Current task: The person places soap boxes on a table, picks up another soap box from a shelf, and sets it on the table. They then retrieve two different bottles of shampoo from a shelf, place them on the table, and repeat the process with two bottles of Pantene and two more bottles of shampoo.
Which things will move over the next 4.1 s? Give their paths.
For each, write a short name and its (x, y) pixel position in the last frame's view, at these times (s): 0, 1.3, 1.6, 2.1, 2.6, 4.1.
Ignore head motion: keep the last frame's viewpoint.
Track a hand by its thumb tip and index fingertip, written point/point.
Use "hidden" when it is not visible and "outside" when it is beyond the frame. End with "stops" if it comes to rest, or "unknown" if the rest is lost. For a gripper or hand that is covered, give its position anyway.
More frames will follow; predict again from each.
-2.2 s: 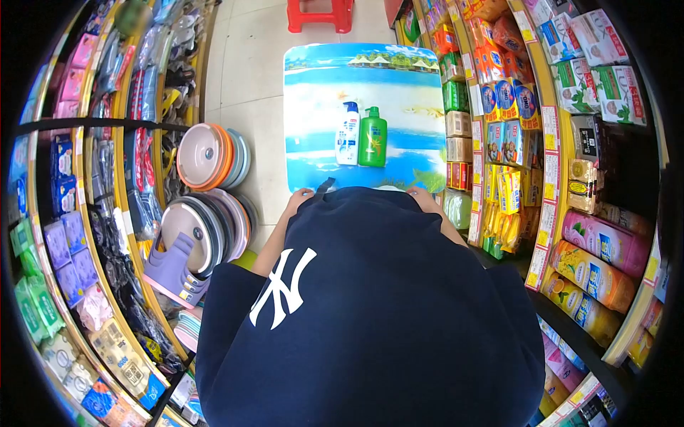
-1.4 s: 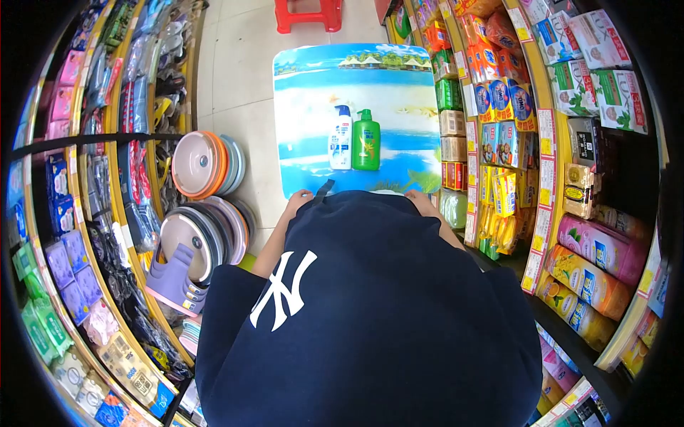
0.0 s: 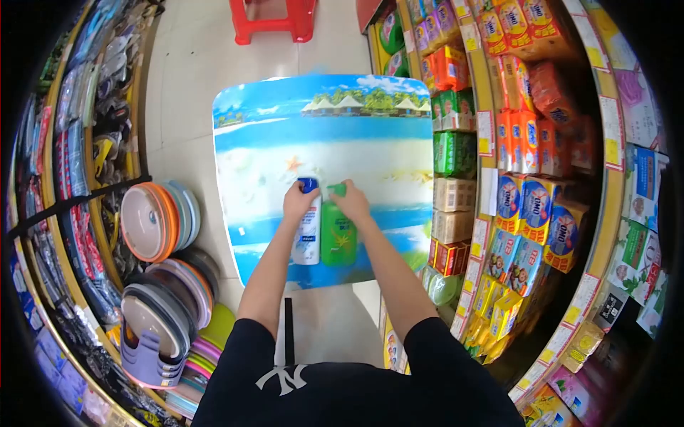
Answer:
white and blue pump shampoo bottle: (307, 226) (296, 282) (279, 290) (260, 316) (272, 320) outside
green pump shampoo bottle: (339, 228) (332, 287) (335, 286) (335, 279) (401, 395) outside
left hand: (319, 189)/(305, 188) (307, 274)/(298, 272) (291, 275)/(280, 272) (260, 288)/(259, 289) (283, 292)/(294, 309) outside
right hand: (332, 195)/(344, 184) (332, 313)/(337, 289) (333, 308)/(335, 281) (364, 275)/(362, 262) (454, 391)/(444, 382) outside

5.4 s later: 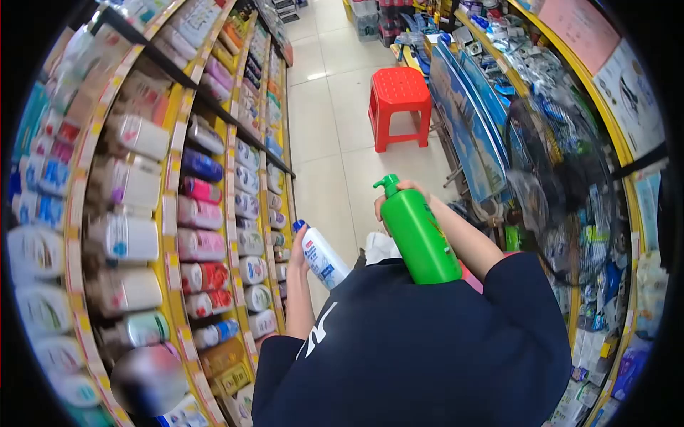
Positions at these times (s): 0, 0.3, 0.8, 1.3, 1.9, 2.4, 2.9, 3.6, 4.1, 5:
white and blue pump shampoo bottle: (322, 257) (317, 170) (292, 84) (253, 30) (241, 12) outside outside outside outside outside
green pump shampoo bottle: (418, 233) (411, 136) (353, 38) (318, 13) (268, 8) (241, 10) (238, 19) stops
left hand: (304, 226)/(315, 233) (317, 142)/(325, 151) (288, 73)/(293, 77) (248, 27)/(249, 30) (243, 10)/(240, 14) (249, 0)/(247, 3) outside outside (260, 13)/(257, 16) (301, 43)/(305, 46)
right hand: (400, 184)/(382, 221) (408, 93)/(385, 112) (351, 17)/(338, 26) (313, 3)/(307, 6) outside (238, 6)/(238, 8) (231, 20)/(228, 21) outside outside outside

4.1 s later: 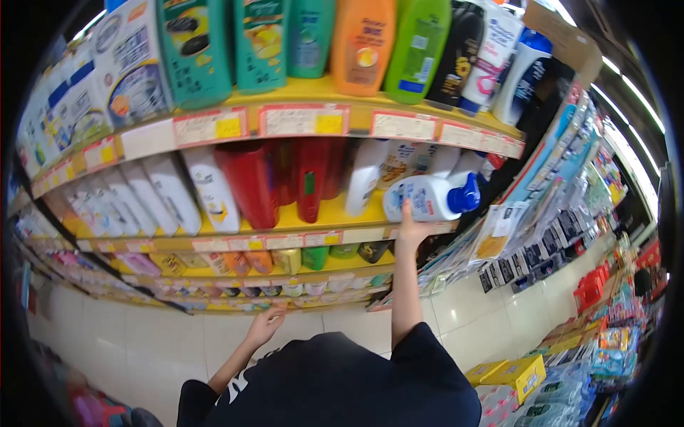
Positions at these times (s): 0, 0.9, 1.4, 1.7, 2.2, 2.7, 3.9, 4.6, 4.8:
white and blue pump shampoo bottle: (427, 199) (390, 178) (390, 178) (390, 178) (390, 178) (390, 178) (390, 178) hidden hidden
white Pantene bottle with pink label: (89, 210) (89, 210) (89, 210) (83, 207) (65, 237) (88, 390) (103, 353) (59, 339) (51, 323)
white Pantene bottle with black label: (174, 193) (174, 193) (174, 193) (174, 193) (174, 193) (174, 193) (112, 327) (66, 318) (57, 303)
left hand: (284, 319)/(285, 310) (261, 373)/(260, 375) (155, 304)/(152, 300) (90, 211)/(76, 209) (80, 225)/(67, 232) (88, 395)/(82, 377) (92, 356)/(109, 351) (52, 339)/(59, 328) (45, 326)/(51, 315)
right hand: (404, 201)/(431, 196) (371, 231)/(376, 219) (213, 348)/(204, 333) (189, 319)/(184, 309) (221, 249)/(221, 232) (150, 193)/(176, 160) (94, 309)/(89, 325) (53, 300)/(55, 324) (45, 288)/(47, 310)

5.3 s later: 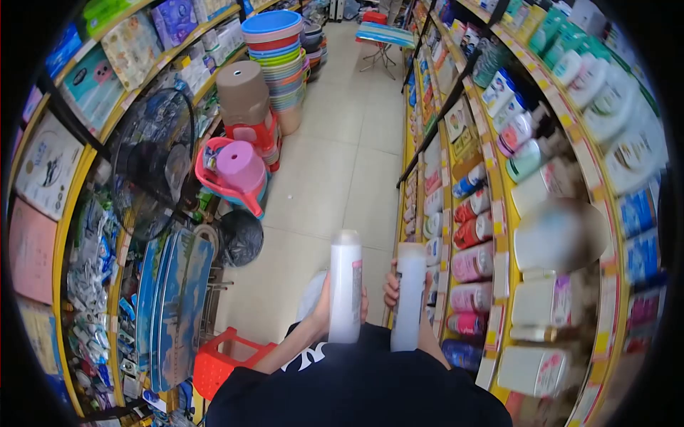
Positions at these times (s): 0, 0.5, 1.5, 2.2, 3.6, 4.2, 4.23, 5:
white Pantene bottle with pink label: (345, 288) (359, 146) (387, 37) (371, 14) (377, 31) (381, 36) stops
white Pantene bottle with black label: (408, 297) (401, 161) (409, 49) (387, 21) (393, 34) (391, 37) stops
left hand: (330, 268)/(364, 294) (350, 124)/(369, 137) (383, 27)/(393, 33) (372, 9)/(372, 13) (380, 28)/(374, 29) stops
right hand: (433, 271)/(394, 262) (414, 137)/(393, 134) (417, 41)/(408, 40) (388, 15)/(383, 16) (390, 31)/(396, 34) (388, 34)/(393, 36) stops

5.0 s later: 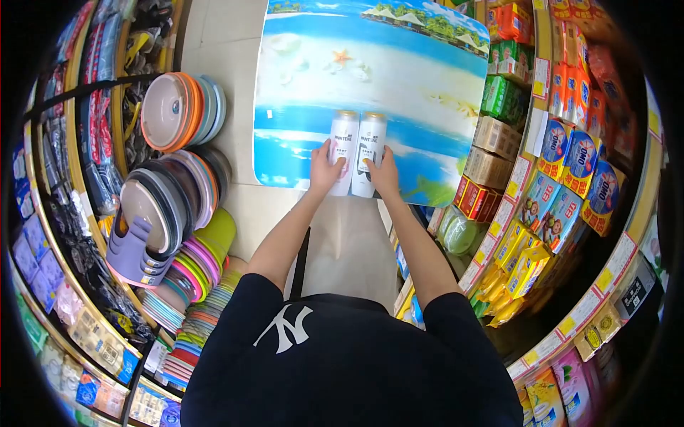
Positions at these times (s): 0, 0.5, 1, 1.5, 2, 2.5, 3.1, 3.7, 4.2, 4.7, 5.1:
white Pantene bottle with black label: (368, 155) (370, 158) (370, 158) (370, 158) (370, 158) (370, 158) (370, 158) (370, 155) (379, 156) (410, 197) (418, 205)
left hand: (343, 161)/(327, 141) (310, 191)/(306, 178) (264, 229)/(262, 221) (275, 214)/(278, 207) (278, 217)/(279, 212) (281, 216)/(281, 212) (288, 221)/(287, 217) (310, 231)/(311, 229) (335, 179)/(328, 161) (360, 151)/(331, 125) (350, 155)/(328, 121)
right hand: (367, 161)/(386, 147) (393, 212)/(397, 203) (397, 304)/(399, 299) (384, 251)/(386, 243) (390, 263)/(393, 255) (392, 264)/(394, 258) (393, 253)/(395, 247) (366, 157)/(387, 145) (369, 154)/(391, 151) (411, 191)/(411, 190) (418, 200)/(421, 192)

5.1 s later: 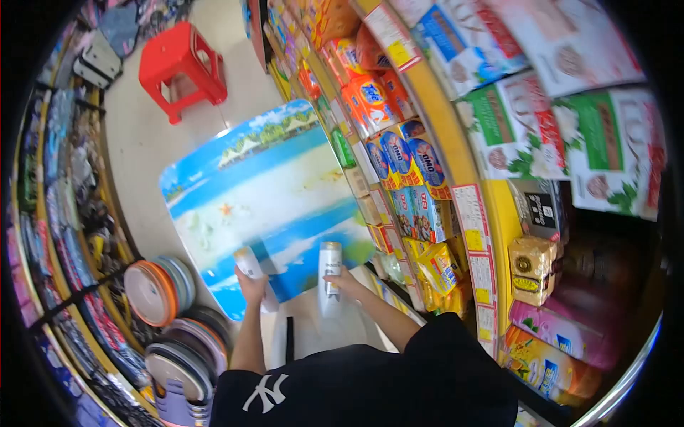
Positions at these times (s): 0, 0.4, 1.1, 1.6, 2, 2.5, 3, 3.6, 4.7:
white Pantene bottle with pink label: (255, 279) (239, 316) (328, 388) outside outside outside outside outside outside
white Pantene bottle with black label: (330, 279) (326, 299) outside outside outside outside outside outside outside
left hand: (265, 277)/(239, 264) (248, 319)/(222, 297) (354, 411)/(362, 417) outside outside outside outside outside outside
right hand: (325, 277)/(330, 267) (321, 299)/(324, 281) outside outside outside outside outside outside outside

